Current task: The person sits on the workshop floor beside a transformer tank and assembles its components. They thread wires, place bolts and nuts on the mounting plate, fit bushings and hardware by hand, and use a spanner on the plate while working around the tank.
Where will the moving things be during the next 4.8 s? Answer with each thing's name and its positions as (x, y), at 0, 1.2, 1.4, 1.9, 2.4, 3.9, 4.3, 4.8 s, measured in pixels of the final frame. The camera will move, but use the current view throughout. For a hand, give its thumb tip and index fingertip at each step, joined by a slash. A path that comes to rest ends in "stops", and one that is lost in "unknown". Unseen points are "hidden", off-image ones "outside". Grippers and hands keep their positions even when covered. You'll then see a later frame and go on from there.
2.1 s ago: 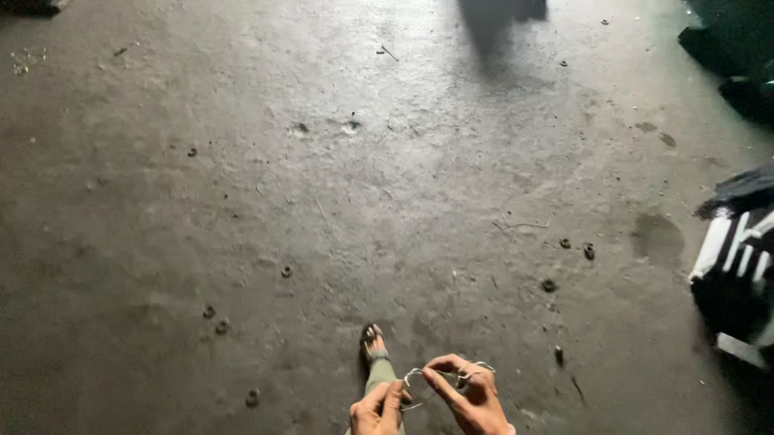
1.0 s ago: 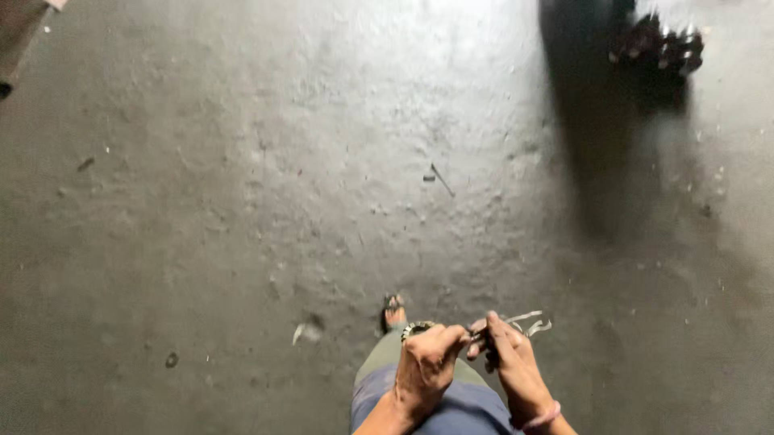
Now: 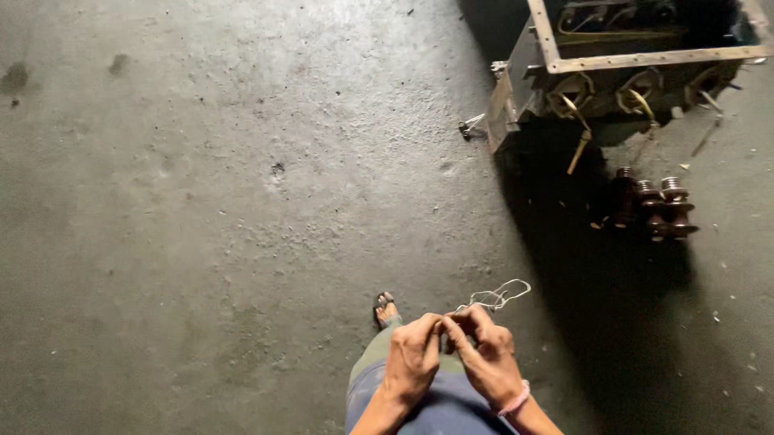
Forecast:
thin white wire: (493, 297) outside outside outside outside outside outside outside
left hand: (434, 324)/(440, 320) outside outside outside outside outside outside outside
right hand: (447, 328)/(452, 331) outside outside outside outside outside outside outside

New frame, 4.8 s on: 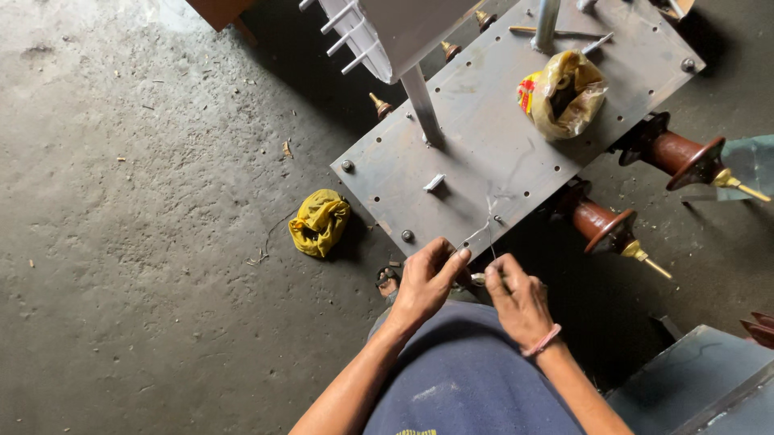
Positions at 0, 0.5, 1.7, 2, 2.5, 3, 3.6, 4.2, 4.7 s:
thin white wire: (487, 227) (495, 226) (495, 224) (508, 221) (553, 230) (569, 218) (555, 211) (531, 229) (612, 206)
bunch of metal nuts: (476, 279) (490, 273) (535, 284) (540, 292) (513, 278) (523, 267) (503, 251) (512, 248) (542, 206)
left hand: (463, 252)/(454, 266) (489, 227)/(477, 222) (412, 170)/(423, 163) (455, 199)/(458, 195) (510, 226)/(515, 244) (510, 242)/(502, 245) (451, 223)/(457, 239) (423, 202)/(432, 220) (414, 185)/(419, 194)
right hand: (488, 268)/(494, 280) (504, 260)/(510, 266) (544, 266)/(550, 271) (541, 264)/(560, 280) (546, 231)/(541, 270) (557, 234)/(553, 271) (532, 259)/(545, 268) (552, 236)/(550, 265) (569, 194)/(576, 212)

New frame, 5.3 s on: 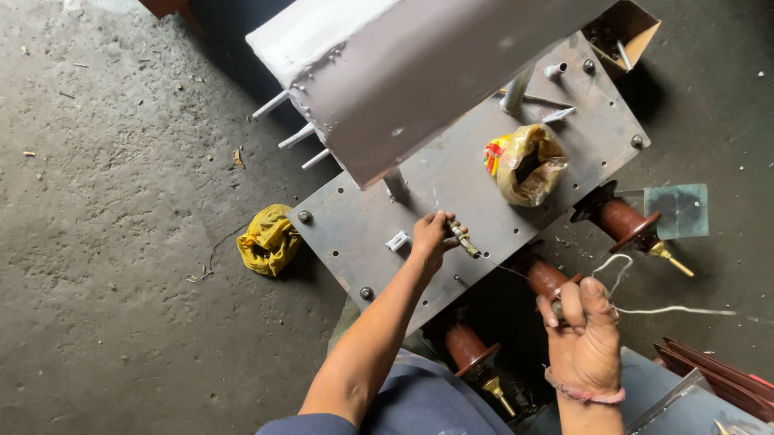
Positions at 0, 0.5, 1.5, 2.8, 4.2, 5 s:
thin white wire: (599, 290) (516, 375) (528, 374) hidden hidden hidden
bunch of metal nuts: (463, 239) (444, 207) (441, 189) (417, 181) stops
small metal nut: hidden hidden hidden hidden (342, 311) (359, 310)
left hand: (443, 210)/(452, 217) (442, 215)/(452, 222) (441, 192)/(453, 212) (412, 223)/(417, 221) (335, 308)/(337, 303) (352, 304)/(355, 302)
right hand: (593, 283)/(590, 320) (556, 388)/(554, 409) (582, 431)/(587, 430) (619, 373)/(633, 381) (448, 324)/(458, 320) (406, 324)/(415, 317)

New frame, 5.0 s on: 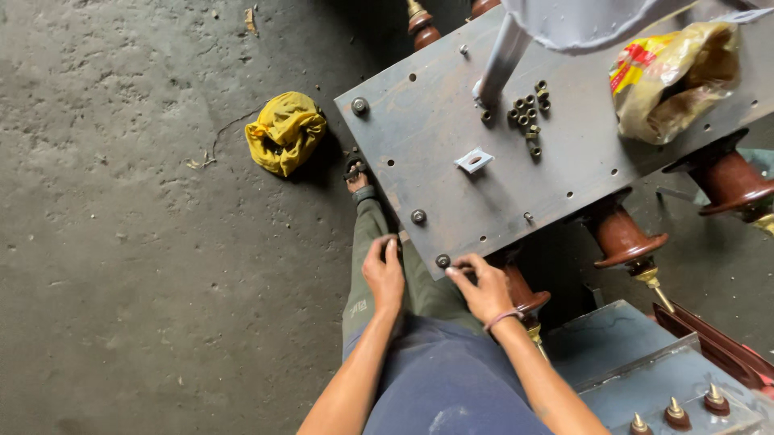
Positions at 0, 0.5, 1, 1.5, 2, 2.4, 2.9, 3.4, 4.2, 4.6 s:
small metal nut: (397, 245) (410, 254) (425, 265) (441, 275) (444, 267) hidden hidden hidden hidden hidden
left hand: (390, 239)/(393, 235) (447, 259)/(454, 252) (433, 271)/(440, 275) (436, 278)/(442, 272) (441, 266)/(448, 265) (428, 222)/(431, 215) (423, 215)/(421, 211) (436, 196)/(435, 191) (446, 201)/(450, 193) (581, 191)/(582, 178)
right hand: (451, 271)/(460, 264) (528, 200)/(544, 196) (459, 258)/(465, 248) (441, 285)/(447, 273) (443, 275)/(449, 263) (453, 251)/(465, 249) (505, 222)/(512, 224) (539, 264)/(540, 268) (546, 304)/(547, 304) (642, 246)/(642, 245)

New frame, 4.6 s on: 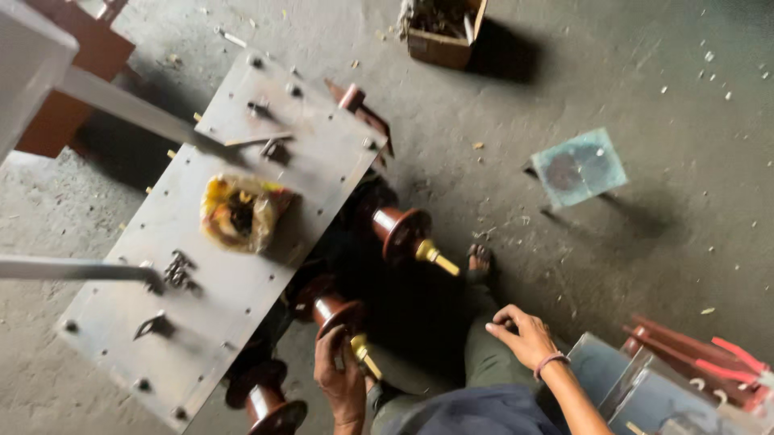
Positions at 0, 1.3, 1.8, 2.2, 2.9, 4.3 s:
steel open-ended spanner: hidden (447, 48) (461, 64) (456, 63) hidden (209, 263)
right hand: (492, 330)/(501, 325) (455, 67)/(460, 55) (457, 62)/(464, 60) (448, 72)/(465, 86) (432, 238)/(457, 222) (241, 264)/(245, 240)

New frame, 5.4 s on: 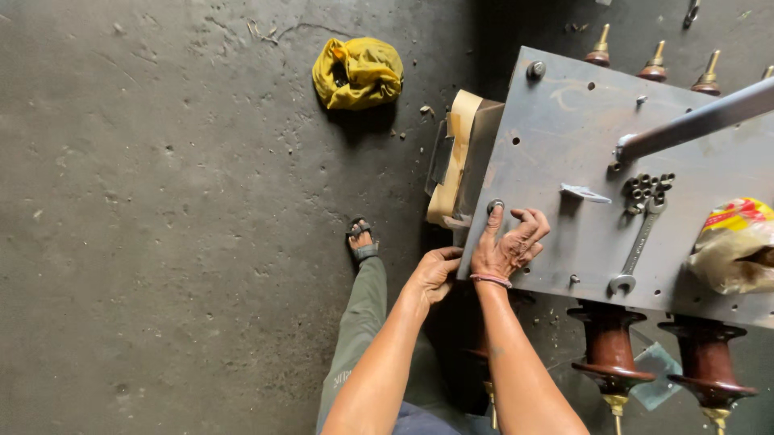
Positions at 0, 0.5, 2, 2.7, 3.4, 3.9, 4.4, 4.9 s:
small metal nut: (634, 209) (634, 209) (634, 209) (634, 209) (634, 209) (625, 212) (586, 229) (484, 208)
left hand: (472, 252)/(476, 247) (465, 261)/(468, 263) (465, 267)/(472, 267) (461, 266)/(467, 270) (442, 252)/(449, 249) (402, 216)/(398, 227) (436, 171)/(431, 178) (452, 215)/(451, 214)
right hand: (496, 206)/(516, 212) (491, 223)/(510, 226) (489, 223)/(506, 228) (482, 224)/(501, 226) (465, 209)/(482, 212) (596, 204)/(606, 219) (551, 234)/(555, 238) (446, 220)/(458, 213)

